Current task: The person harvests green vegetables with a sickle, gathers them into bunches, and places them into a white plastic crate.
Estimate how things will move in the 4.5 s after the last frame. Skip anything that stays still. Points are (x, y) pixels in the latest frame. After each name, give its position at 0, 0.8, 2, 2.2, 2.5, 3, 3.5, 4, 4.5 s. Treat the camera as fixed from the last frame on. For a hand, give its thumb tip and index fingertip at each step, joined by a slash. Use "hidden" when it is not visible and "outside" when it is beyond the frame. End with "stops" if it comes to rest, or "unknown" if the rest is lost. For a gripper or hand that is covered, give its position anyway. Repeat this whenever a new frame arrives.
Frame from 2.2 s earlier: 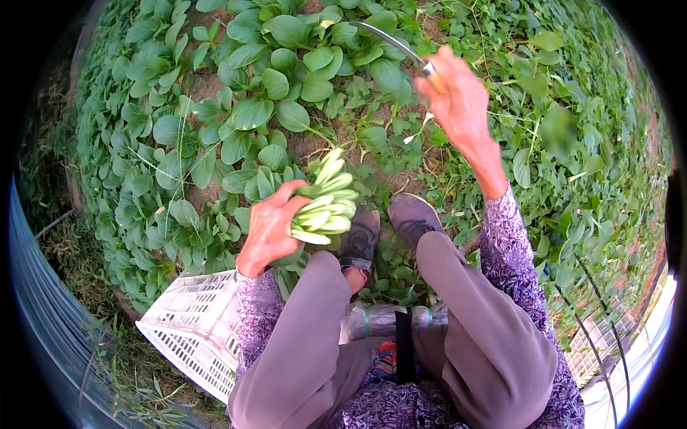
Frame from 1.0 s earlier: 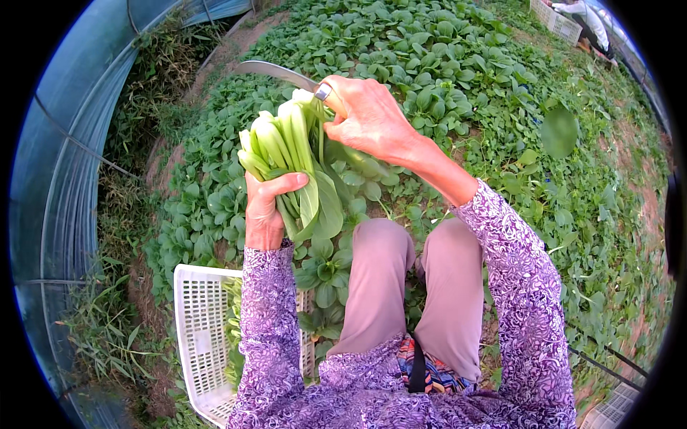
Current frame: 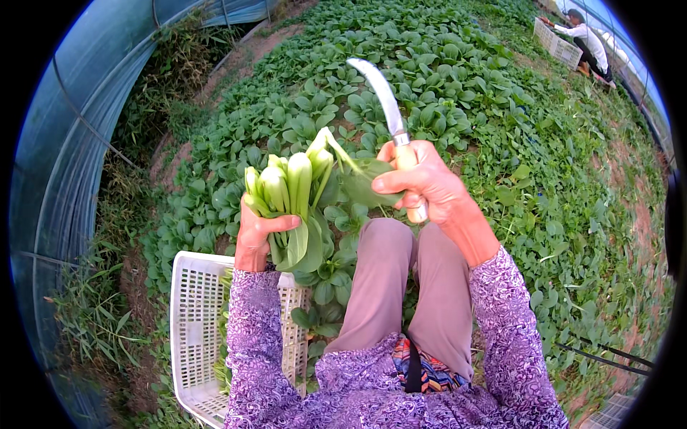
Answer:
curved sickle with wooden handle: (396, 127) (379, 115) (323, 203) (319, 215) (337, 191) (360, 274) stops
large bunch of bok choy: (294, 198) (291, 241) (278, 300) (277, 300) (265, 324) (287, 329) (276, 341) (256, 320) (260, 338)
left hand: (297, 221)/(288, 179) (282, 267)/(292, 225) (266, 317)/(266, 286) (264, 315)/(270, 291) (262, 334)/(270, 316) (281, 347)/(286, 335) (269, 359)/(274, 348) (262, 355)/(268, 344) (262, 364)/(269, 354)
right hand: (382, 180)/(388, 157) (297, 197)/(299, 165) (270, 266)/(275, 257) (267, 271)/(280, 262) (289, 243)/(307, 217) (164, 380)/(174, 389) (150, 379)/(150, 390) (244, 288)/(213, 318) (211, 348)/(195, 365)

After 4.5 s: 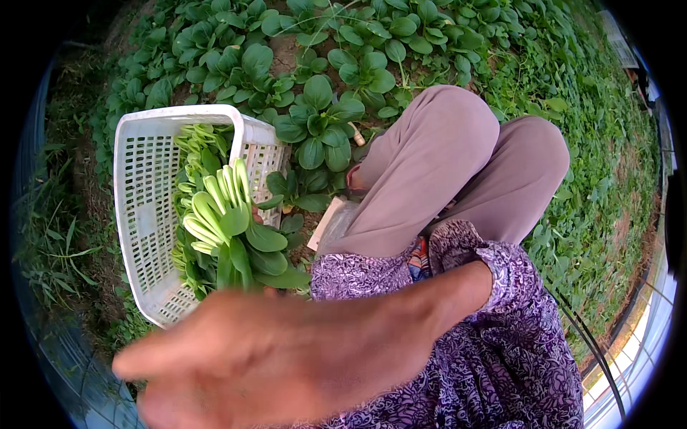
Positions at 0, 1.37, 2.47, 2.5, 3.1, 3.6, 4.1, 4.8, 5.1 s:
large bunch of bok choy: (231, 227) (177, 275) (217, 156) (218, 156) (169, 197) (208, 213) (178, 268) (195, 268) (166, 268)
left hand: (236, 267)/(244, 251) (172, 273)/(162, 266) (226, 167)/(208, 152) (227, 165)/(209, 151) (174, 206)/(160, 190) (223, 215)/(201, 202) (188, 276)/(171, 266) (208, 278)/(187, 268) (172, 281)/(154, 260)
right hand: (168, 382)/(150, 396) (504, 67)/(503, 54) (542, 111)/(542, 104) (540, 111)/(540, 103) (532, 116)/(531, 105) (518, 106)/(516, 94) (507, 99)/(506, 87) (531, 96)/(526, 80) (538, 108)/(532, 94)

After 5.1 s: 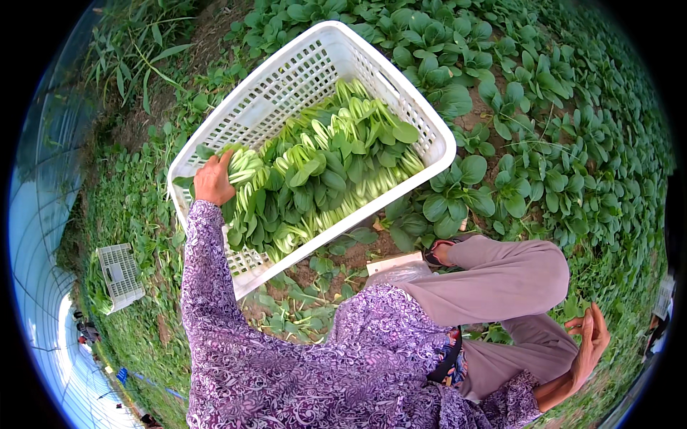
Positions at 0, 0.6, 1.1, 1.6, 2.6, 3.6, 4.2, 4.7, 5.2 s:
curved sickle with wooden handle: (464, 224) (464, 224) (464, 224) (464, 224) (464, 224) (469, 228) (535, 299) (549, 293) (507, 213)
large bunch of bok choy: (234, 168) (325, 125) (357, 149) (329, 119) (330, 129) hidden hidden hidden hidden
left hand: (229, 183)/(231, 151) (300, 126)/(343, 104) (343, 153)/(373, 146) (327, 123)/(325, 101) (313, 95)/(317, 81) (465, 179)/(480, 175) (483, 189)/(476, 185) (495, 239)/(508, 232) (471, 185)/(481, 173)
right hand: (590, 315)/(592, 302) (595, 333)/(597, 325) (592, 324)/(593, 318) (590, 327)/(591, 322) (522, 248)/(519, 247) (467, 237)/(469, 235) (517, 313)/(512, 311) (533, 299)/(537, 283) (501, 224)/(502, 220)

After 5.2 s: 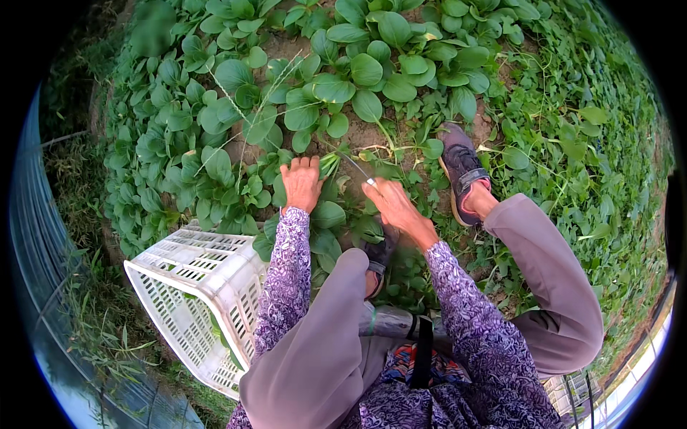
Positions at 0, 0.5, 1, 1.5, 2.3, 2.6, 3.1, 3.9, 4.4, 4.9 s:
curved sickle with wooden handle: (364, 175) (360, 166) (375, 141) (373, 146) (350, 124) (350, 120) (354, 120) (354, 115) (349, 119) (344, 122)
small bunch of bok choy: (320, 169) (321, 175) (329, 179) (352, 195) (301, 139) (306, 139) (309, 121) (274, 100) (290, 111) (287, 120)
left hand: (321, 180)/(313, 160) (313, 188)/(319, 169) (331, 189)/(327, 173) (374, 201)/(376, 180) (301, 148)/(303, 133) (305, 155)/(306, 136) (313, 129)/(306, 121) (299, 101)/(300, 94) (286, 127)/(287, 119) (283, 136)/(283, 129)
right hand: (369, 196)/(369, 186) (364, 175)/(377, 180) (372, 163)/(381, 172) (369, 179)/(375, 175) (354, 138)/(367, 139) (348, 127)/(364, 141) (352, 129)/(366, 140) (354, 122)/(367, 131) (335, 117)/(332, 110) (345, 128)/(352, 131)

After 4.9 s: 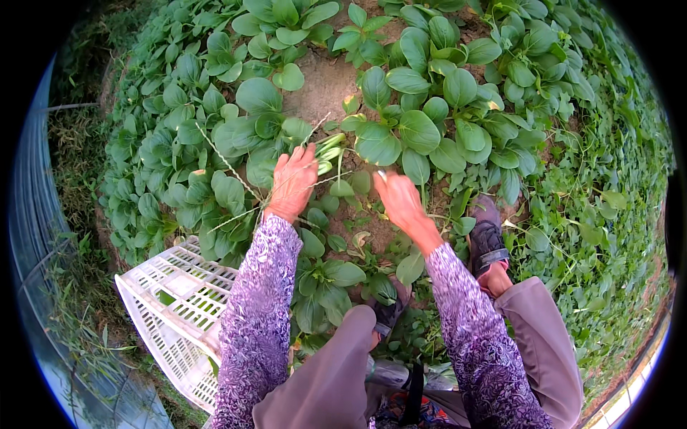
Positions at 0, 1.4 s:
curved sickle with wooden handle: (381, 174) (478, 209)
small bunch of bok choy: (318, 157) (378, 257)
left hand: (310, 175)/(311, 166) (380, 261)/(370, 253)
right hand: (379, 179)/(384, 182) (453, 239)/(462, 226)

